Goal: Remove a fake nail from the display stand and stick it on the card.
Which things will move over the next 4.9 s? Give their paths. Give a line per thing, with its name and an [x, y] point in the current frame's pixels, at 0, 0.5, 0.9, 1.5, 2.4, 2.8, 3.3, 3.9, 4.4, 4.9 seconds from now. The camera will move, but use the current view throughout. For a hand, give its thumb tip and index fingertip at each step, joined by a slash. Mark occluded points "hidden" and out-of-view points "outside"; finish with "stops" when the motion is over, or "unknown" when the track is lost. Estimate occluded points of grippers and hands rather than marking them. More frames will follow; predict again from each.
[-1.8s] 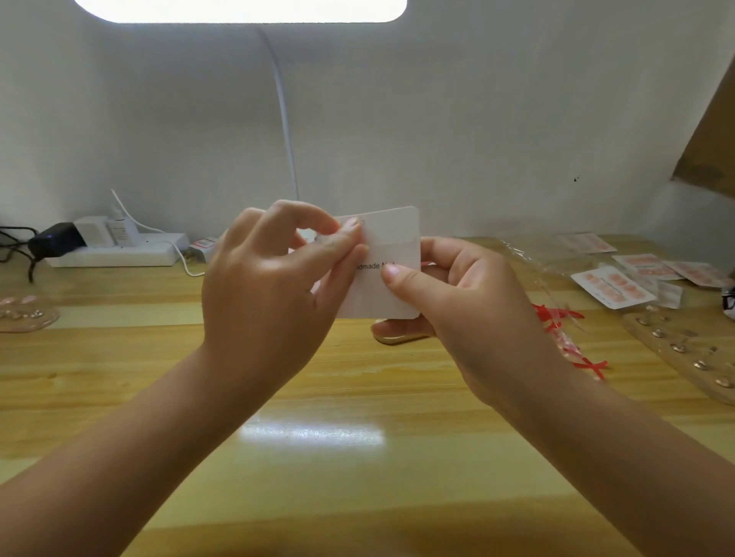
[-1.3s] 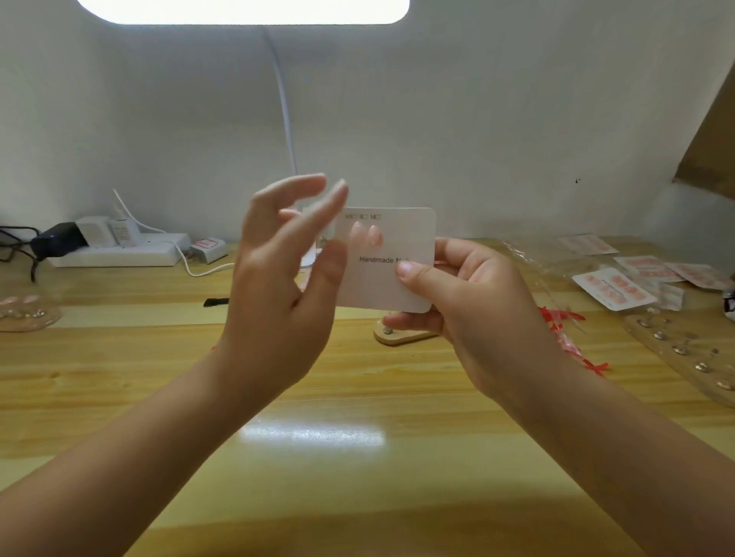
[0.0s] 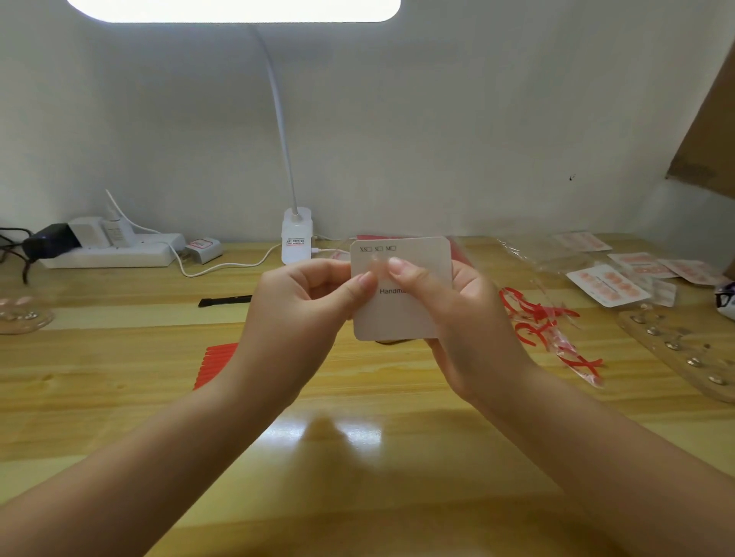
white nail display card: [401, 288] [385, 305] [384, 375] [390, 385] stops
pink fake nail: [389, 270] [376, 291] [377, 358] hidden hidden hidden [378, 371] stops
pink fake nail: hidden hidden [419, 302] [420, 303] [421, 306] [421, 306] [394, 299] [376, 323] [355, 309] [365, 316]
small metal nail holder peg: hidden hidden [419, 315] [420, 315] [421, 316] [421, 314] [397, 309] [384, 329] [403, 301] [420, 313]
left hand: [371, 277]/[380, 275] [356, 277]/[362, 257] [373, 344]/[367, 333] [390, 362]/[394, 331] [393, 361]/[397, 335] [391, 357]/[394, 329] [378, 324]/[374, 302] [375, 329]/[377, 315] [348, 302]/[361, 307] [368, 318]/[368, 305]
right hand: [390, 264]/[378, 266] [396, 268]/[384, 301] [427, 305]/[428, 312] [407, 317]/[409, 332] [413, 315]/[421, 336] [412, 309]/[416, 321] [400, 311]/[397, 310] [383, 328]/[380, 325] [399, 309]/[398, 313] [417, 310]/[418, 318]

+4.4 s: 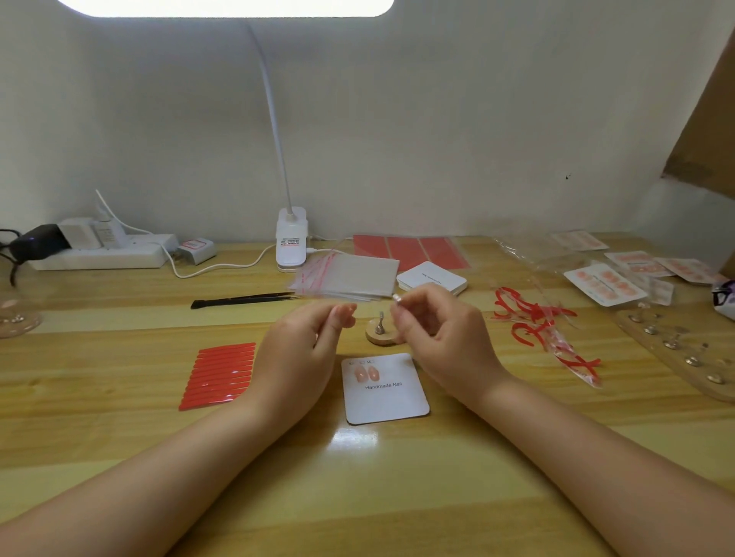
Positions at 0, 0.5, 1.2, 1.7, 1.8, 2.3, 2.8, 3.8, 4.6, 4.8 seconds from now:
white nail display card: [385, 387] [385, 387] [385, 387] [380, 383] [380, 376] [368, 284] [357, 283] [357, 283] [371, 270] [377, 281]
pink fake nail: [373, 373] [373, 373] [373, 373] [371, 368] [371, 361] [356, 269] hidden hidden [362, 247] [369, 260]
pink fake nail: [350, 310] [360, 317] [365, 325] [353, 338] [350, 330] [322, 224] [351, 242] [360, 258] [376, 247] [382, 259]
small metal nail holder peg: [399, 302] [416, 314] stops
left hand: [343, 303]/[356, 308] [363, 319]/[364, 305] [366, 332]/[365, 318] [355, 340]/[359, 319] [351, 335]/[352, 314] [323, 234]/[318, 205] [348, 247]/[344, 215] [354, 257]/[343, 246] [345, 238]/[319, 204] [347, 255]/[343, 235]
right hand: [395, 309]/[394, 314] [413, 311]/[415, 319] [399, 384]/[399, 345] [401, 409]/[393, 341] [401, 404]/[392, 333] [385, 289]/[373, 275] [369, 284]/[360, 275] [366, 283]/[358, 271] [386, 275]/[375, 260] [381, 269]/[373, 268]

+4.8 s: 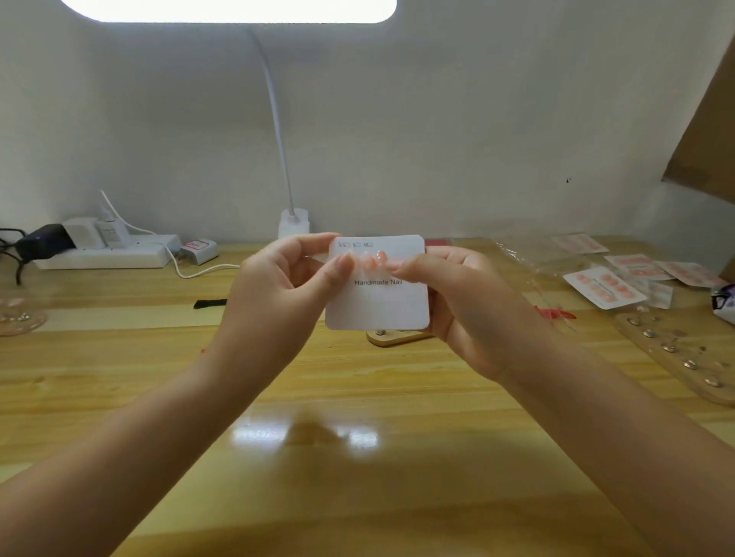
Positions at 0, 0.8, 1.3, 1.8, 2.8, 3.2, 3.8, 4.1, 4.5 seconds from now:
white nail display card: [378, 283] [382, 295] [381, 320] [380, 374] [390, 390] stops
pink fake nail: [370, 262] [371, 275] [370, 304] [370, 358] [378, 375] stops
pink fake nail: [382, 261] [384, 273] [382, 301] [380, 357] [388, 374] stops
pink fake nail: hidden hidden hidden hidden [417, 307] [416, 307] [413, 312] [410, 298] [374, 315]
small metal nail holder peg: hidden hidden hidden hidden [416, 316] [416, 315] [414, 319] [412, 306] [379, 322]
oval wooden display stand base: [410, 335] [410, 335] [410, 335] [410, 335] [395, 331] [395, 329] [365, 337] stops
left hand: [349, 257]/[344, 237] [358, 273]/[349, 252] [358, 297]/[359, 275] [362, 347]/[362, 336] [378, 350]/[374, 330] [377, 349]/[369, 328] [380, 350]/[372, 327] [368, 345]/[369, 324] [374, 331]/[365, 301]
right hand: [382, 270]/[374, 270] [391, 258]/[373, 284] [384, 281]/[401, 327] [423, 318]/[429, 328] [399, 329]/[396, 326] [412, 310]/[418, 319] [415, 311]/[412, 319] [410, 303]/[409, 313] [386, 320]/[377, 316]

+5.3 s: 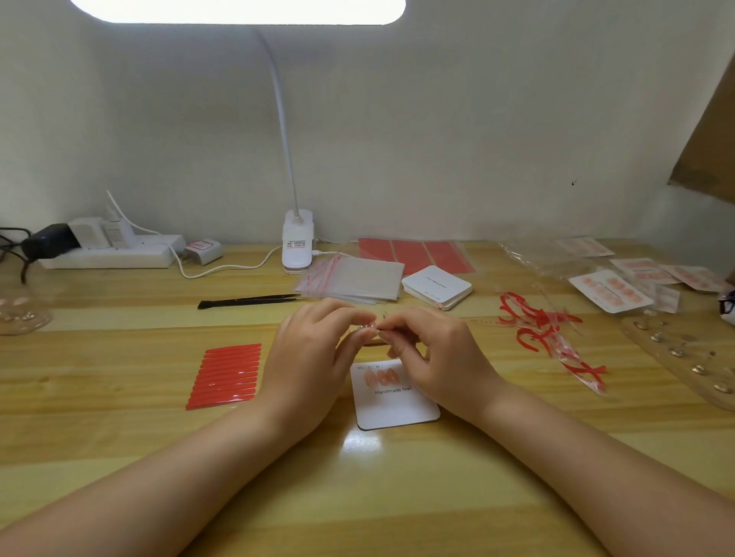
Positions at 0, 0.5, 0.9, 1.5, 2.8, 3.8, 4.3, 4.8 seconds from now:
pink fake nail: [370, 326] [370, 327] [364, 320] [357, 309] [352, 295] [370, 313] [359, 300] [357, 293]
small metal nail holder peg: [378, 328] [378, 332] [372, 329] [364, 316] [362, 300] [368, 326] [369, 313] [371, 308]
left hand: [372, 327]/[372, 323] [361, 320]/[366, 329] [361, 307]/[361, 327] [349, 294]/[348, 317] [335, 272]/[356, 299] [365, 302]/[361, 309] [352, 283]/[370, 303] [344, 275]/[363, 292]
right hand: [386, 330]/[380, 327] [385, 331]/[379, 330] [379, 332]/[370, 326] [368, 320]/[366, 326] [375, 302]/[371, 303] [365, 327]/[378, 335] [370, 323]/[390, 326] [381, 310]/[394, 318]

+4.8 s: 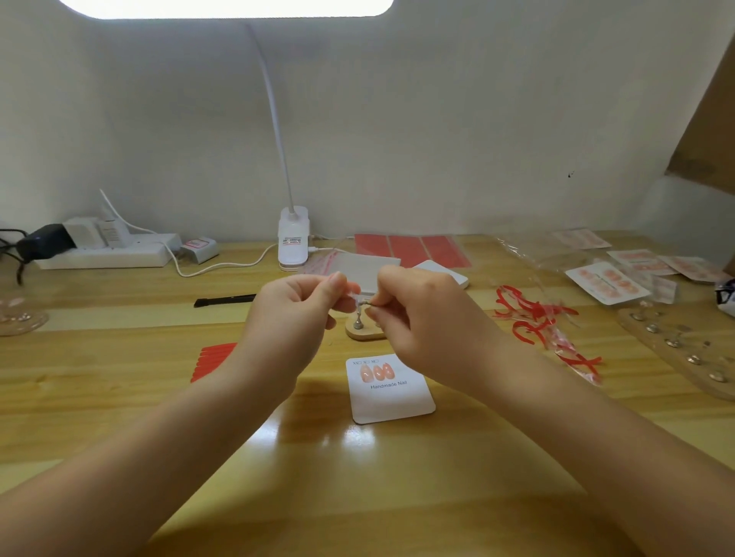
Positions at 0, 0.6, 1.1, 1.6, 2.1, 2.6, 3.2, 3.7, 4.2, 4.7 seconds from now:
pink fake nail: [350, 288] [357, 276] [356, 279] [356, 281] [361, 280] [301, 247] [342, 271] [349, 306] stops
small metal nail holder peg: [365, 303] [362, 294] [360, 301] [364, 296] [365, 296] [388, 295] [411, 294] [427, 290] [418, 310] [417, 310]
left hand: [338, 270]/[357, 287] [357, 272]/[375, 274] [353, 268]/[365, 275] [353, 268]/[365, 283] [357, 274]/[368, 280] [293, 239]/[316, 257] [329, 260]/[349, 269] [342, 299]/[356, 307] [352, 306]/[361, 316] [350, 307]/[359, 306]
right hand: [375, 305]/[388, 313] [360, 286]/[367, 292] [360, 292]/[361, 299] [365, 295]/[366, 303] [365, 294]/[366, 303] [363, 292]/[371, 303] [401, 270]/[407, 295] [420, 292]/[426, 296] [412, 310]/[416, 320] [390, 348]/[399, 348]

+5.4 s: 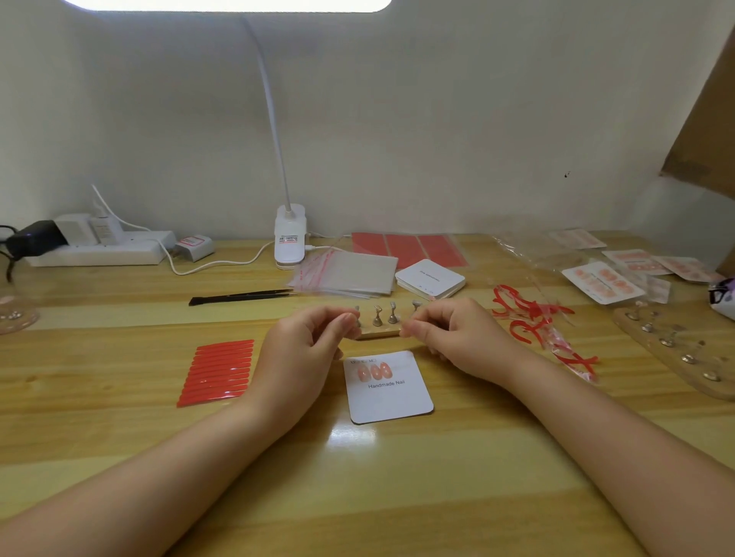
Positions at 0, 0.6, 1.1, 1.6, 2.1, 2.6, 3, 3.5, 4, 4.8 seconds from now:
white nail display card: [388, 386] [388, 386] [385, 385] [385, 381] [341, 337] [344, 283] [328, 293] [331, 294] [335, 287] [337, 290]
pink fake nail: [376, 371] [376, 371] [376, 371] [375, 366] [334, 322] [341, 266] [336, 267] [330, 267] [323, 267] hidden
pink fake nail: [386, 370] [386, 370] [386, 370] [385, 364] [346, 321] [352, 265] [348, 265] [343, 266] [337, 266] hidden
pink fake nail: [354, 317] [356, 318] [359, 329] [357, 337] [322, 284] [310, 234] [343, 263] [346, 267] [351, 265] [353, 268]
left hand: [350, 315]/[363, 314] [359, 323]/[362, 312] [361, 333]/[364, 321] [359, 345]/[364, 321] [321, 292]/[319, 263] [304, 232]/[298, 230] [337, 256]/[319, 260] [345, 267]/[332, 266] [346, 268]/[331, 249] [345, 266]/[342, 262]
right hand: [401, 322]/[403, 338] [396, 381]/[385, 337] [398, 417]/[385, 346] [398, 410]/[384, 338] [370, 345]/[360, 331] [375, 286]/[370, 278] [358, 299]/[346, 294] [357, 296]/[349, 292] [362, 293]/[356, 289] [365, 293]/[355, 289]

